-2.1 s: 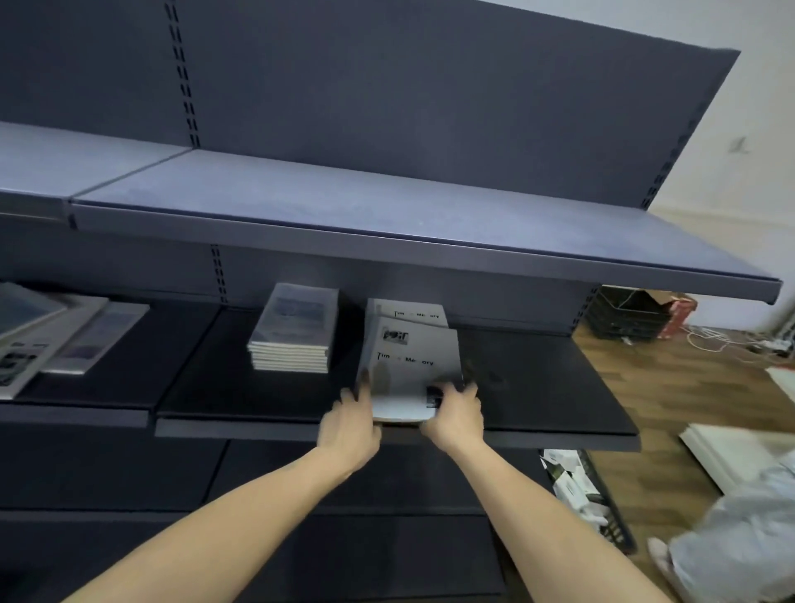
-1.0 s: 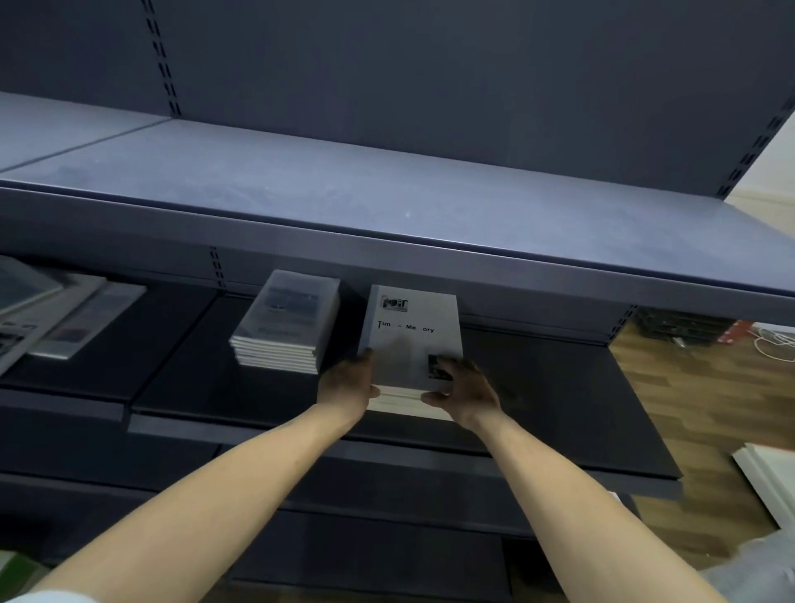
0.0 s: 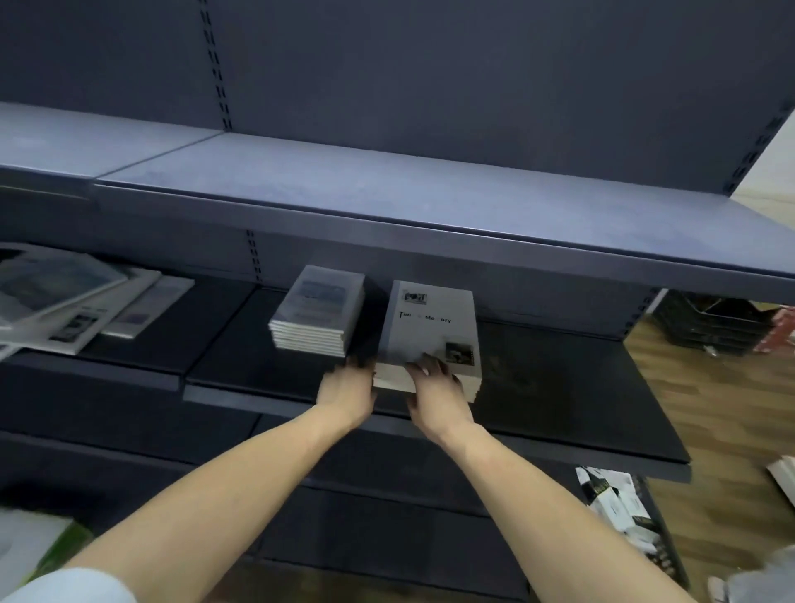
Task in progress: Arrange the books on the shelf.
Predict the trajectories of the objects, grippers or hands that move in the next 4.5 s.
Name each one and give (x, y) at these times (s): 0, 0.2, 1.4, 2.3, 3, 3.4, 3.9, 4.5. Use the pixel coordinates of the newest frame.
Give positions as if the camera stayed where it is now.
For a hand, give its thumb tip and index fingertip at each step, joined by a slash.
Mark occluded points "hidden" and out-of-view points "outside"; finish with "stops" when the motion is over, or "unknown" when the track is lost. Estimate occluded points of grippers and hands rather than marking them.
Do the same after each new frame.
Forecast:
small starry-night notebook: (56, 281) (56, 281) (56, 281) (64, 287) (107, 317) (111, 325) (111, 331) (116, 336)
small starry-night notebook: hidden hidden hidden outside (1, 281) (12, 291) (4, 292) outside
left hand: (374, 388)/(370, 360) (335, 412)/(333, 384) (13, 402)/(23, 372) outside (2, 327)/outside (1, 329)/outside (9, 331)/outside outside
right hand: (413, 394)/(407, 359) (376, 410)/(365, 375) (42, 398)/(30, 357) outside/(12, 303) (65, 354)/(62, 334) (63, 366)/(61, 349) (71, 370)/(61, 351) (86, 367)/(74, 348)

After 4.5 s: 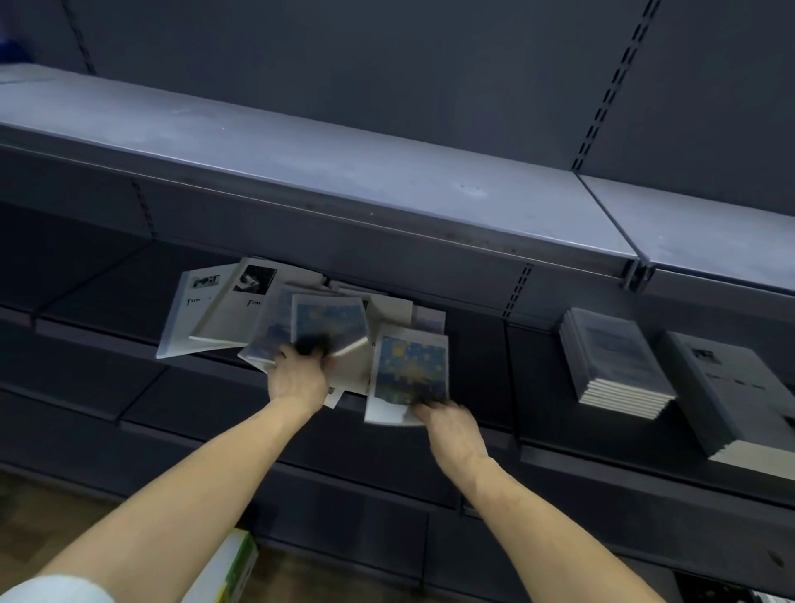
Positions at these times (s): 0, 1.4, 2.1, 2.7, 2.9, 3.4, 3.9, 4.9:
small starry-night notebook: (409, 375) (419, 381) (421, 376) (562, 374) (624, 381) (689, 383) (687, 375) hidden
small starry-night notebook: (329, 324) (412, 369) (420, 368) (534, 362) (582, 366) (637, 367) (637, 362) (615, 343)
left hand: (329, 356)/(316, 352) (367, 403)/(388, 390) (390, 414)/(390, 368) (508, 407)/(509, 365) (560, 406)/(558, 366) (616, 408)/(619, 363) (668, 416)/(629, 361) (620, 385)/(613, 342)
right hand: (440, 422)/(412, 397) (439, 431)/(449, 378) (435, 426)/(428, 387) (562, 422)/(547, 376) (615, 426)/(599, 378) (670, 423)/(667, 377) (636, 415)/(666, 363) (633, 387)/(639, 347)

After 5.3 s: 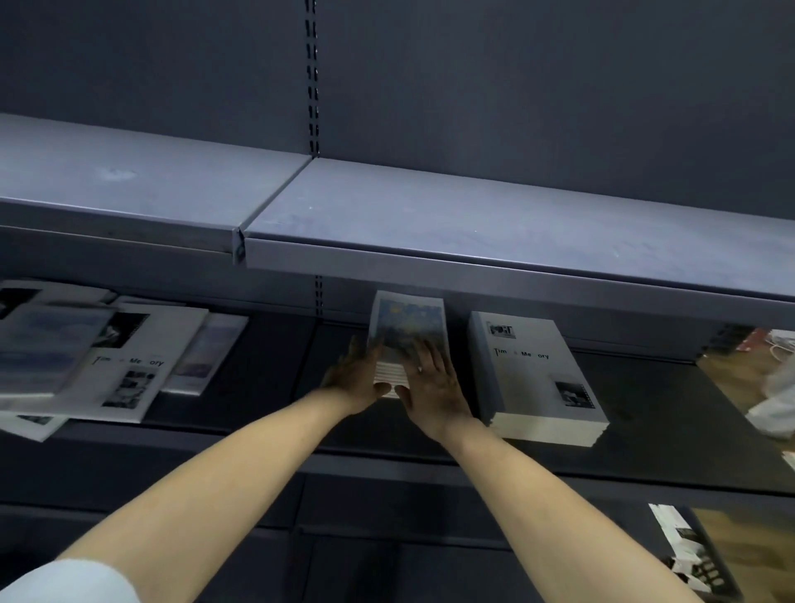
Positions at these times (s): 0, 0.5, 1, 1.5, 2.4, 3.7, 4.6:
white Time Memory notebook with dark photos: (128, 361) (128, 361) (128, 361) (139, 353) (162, 355) (272, 385) (256, 388)
white Time Memory notebook with dark photos: (31, 425) (31, 425) (31, 425) (31, 425) (30, 394) (182, 413) (232, 393)
left hand: (390, 382)/(381, 327) (313, 420)/(313, 380) (206, 424)/(214, 390) (69, 448)/(75, 371) (13, 447)/(52, 374) (206, 470)/(220, 450) (195, 469)/(186, 392)
right hand: (400, 385)/(401, 343) (332, 403)/(329, 367) (228, 408)/(230, 370) (75, 433)/(100, 372) (126, 400)/(142, 370) (233, 481)/(271, 411) (221, 469)/(264, 393)

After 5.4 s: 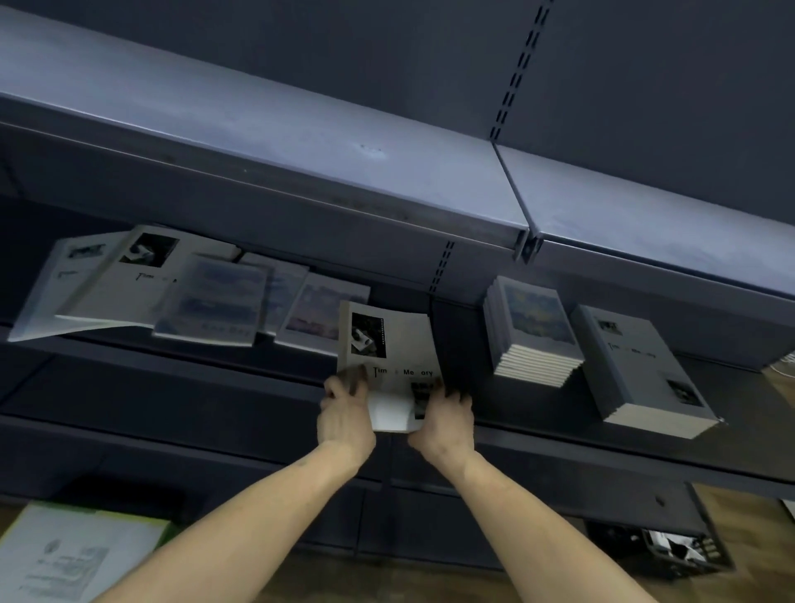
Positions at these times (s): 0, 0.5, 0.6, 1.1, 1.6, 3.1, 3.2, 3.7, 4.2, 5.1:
white Time Memory notebook with dark photos: (394, 368) (427, 400) (452, 413) (649, 511) (719, 484) (676, 375) (675, 373) hidden hidden hidden
white Time Memory notebook with dark photos: (388, 366) (415, 388) (434, 395) (583, 457) (640, 438) (605, 356) (604, 354) stops
left hand: (353, 422)/(355, 373) (382, 456)/(377, 387) (403, 474)/(397, 400) (572, 572)/(582, 490) (646, 530)/(656, 464) (658, 415)/(642, 370) (654, 409)/(640, 366) (648, 402)/(649, 370) (656, 414)/(649, 364) (647, 416)/(654, 370)
right hand: (414, 438)/(443, 378) (451, 465)/(469, 402) (474, 478)/(494, 414) (672, 593)/(701, 519) (732, 560)/(767, 497) (700, 412)/(699, 387) (694, 412)/(699, 384) (691, 428)/(697, 363) (680, 428)/(677, 371) (649, 445)/(682, 406)

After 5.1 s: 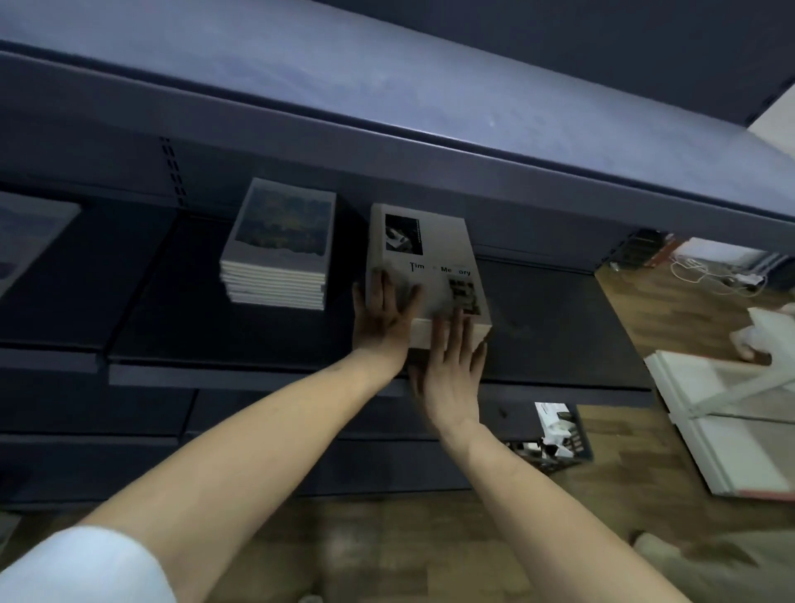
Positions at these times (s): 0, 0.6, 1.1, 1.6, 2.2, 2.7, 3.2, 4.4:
small purple landscape notebook: (25, 236) (25, 236) (25, 236) (25, 236) (25, 236) (25, 236) (5, 247) outside
left hand: (411, 334)/(417, 279) (354, 432)/(378, 371) (170, 592)/(176, 501) outside outside outside outside outside
right hand: (414, 366)/(445, 319) (388, 443)/(399, 377) (201, 584)/(191, 507) outside outside outside outside outside

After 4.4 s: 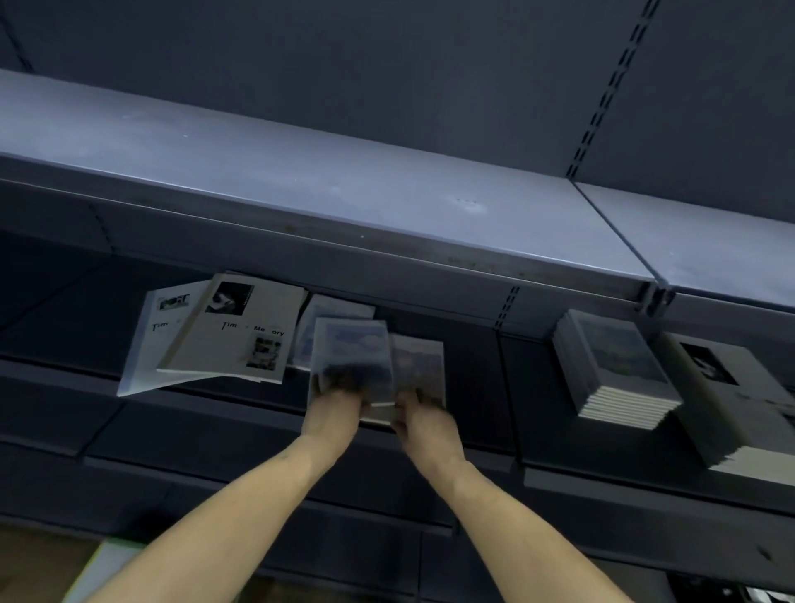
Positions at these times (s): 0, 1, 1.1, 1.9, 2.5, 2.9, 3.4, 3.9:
small blue cloud notebook: (353, 361) (367, 365) (371, 368) (394, 374) (397, 373) (409, 372) (404, 391) (404, 405)
small purple landscape notebook: (415, 373) (422, 375) (424, 375) (433, 376) (432, 373) (411, 377) (405, 396) (403, 410)
left hand: (357, 401)/(357, 387) (382, 409)/(374, 381) (386, 413)/(378, 385) (391, 419)/(396, 384) (374, 417)/(404, 383) (410, 428)/(408, 399) (378, 453)/(376, 401) (364, 443)/(383, 395)
right hand: (399, 422)/(401, 399) (417, 422)/(428, 381) (416, 421)/(429, 369) (421, 425)/(421, 395) (425, 415)/(430, 382) (408, 407)/(432, 376) (397, 469)/(436, 393) (397, 479)/(442, 407)

